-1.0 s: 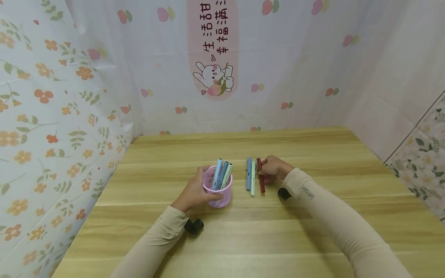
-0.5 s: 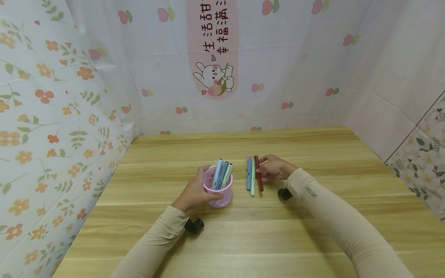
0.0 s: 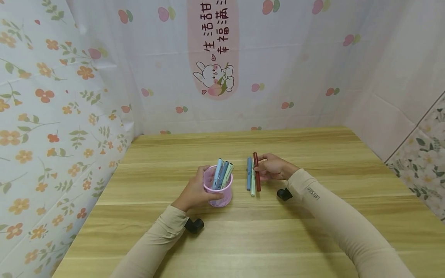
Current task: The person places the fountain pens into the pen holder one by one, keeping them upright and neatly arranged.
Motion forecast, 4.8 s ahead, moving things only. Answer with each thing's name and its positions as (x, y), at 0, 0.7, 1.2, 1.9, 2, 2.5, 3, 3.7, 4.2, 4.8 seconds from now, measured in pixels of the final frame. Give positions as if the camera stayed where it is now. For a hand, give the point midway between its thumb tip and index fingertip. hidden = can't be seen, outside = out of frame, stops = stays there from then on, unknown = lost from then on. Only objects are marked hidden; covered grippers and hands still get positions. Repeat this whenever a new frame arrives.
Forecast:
dark red fountain pen: (257, 171) (251, 170) (250, 167) (245, 163) (245, 163) (238, 162) (234, 164) (227, 179) stops
right hand: (258, 165) (253, 161) (252, 158) (251, 154) (250, 154) (244, 152) (238, 156) (239, 157) (247, 156) (254, 163)

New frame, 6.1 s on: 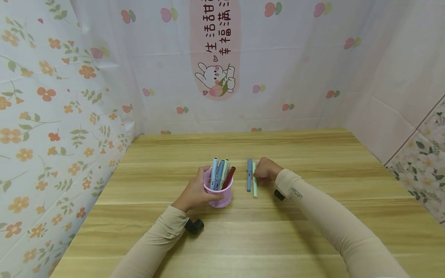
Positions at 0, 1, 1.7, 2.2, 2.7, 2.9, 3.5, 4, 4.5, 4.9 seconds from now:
pale green fountain pen: (254, 180) (261, 179) (257, 176) (253, 174) (250, 172) (249, 171) (248, 169) (246, 167) (243, 166) (241, 164)
right hand: (260, 175) (264, 173) (257, 171) (254, 165) (252, 161) (252, 160) (250, 158) (248, 156) (246, 155) (246, 153)

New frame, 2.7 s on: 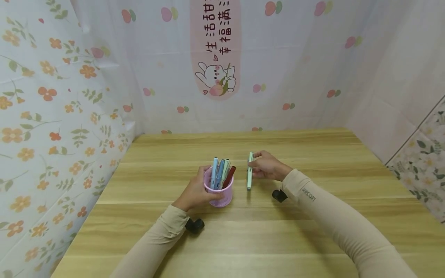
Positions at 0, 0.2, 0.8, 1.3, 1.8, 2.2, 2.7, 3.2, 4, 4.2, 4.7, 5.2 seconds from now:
pale green fountain pen: (250, 171) (249, 169) (248, 167) (246, 166) (243, 165) (242, 163) (240, 160) (238, 159) (232, 159) (231, 159) (225, 168) (222, 175)
right hand: (253, 161) (252, 159) (250, 157) (248, 155) (247, 154) (246, 152) (246, 149) (245, 147) (238, 147) (236, 148) stops

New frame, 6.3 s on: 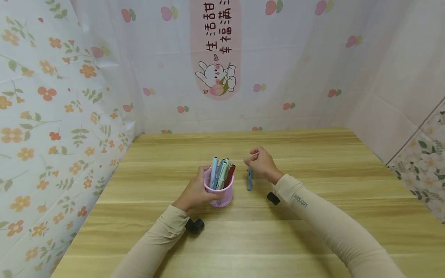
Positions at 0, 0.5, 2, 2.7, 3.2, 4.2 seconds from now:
blue fountain pen: (250, 176) (248, 175) (245, 168) (245, 163) (242, 161) (233, 158)
right hand: (250, 157) (251, 163) (250, 168) (250, 160) (247, 159) (245, 155)

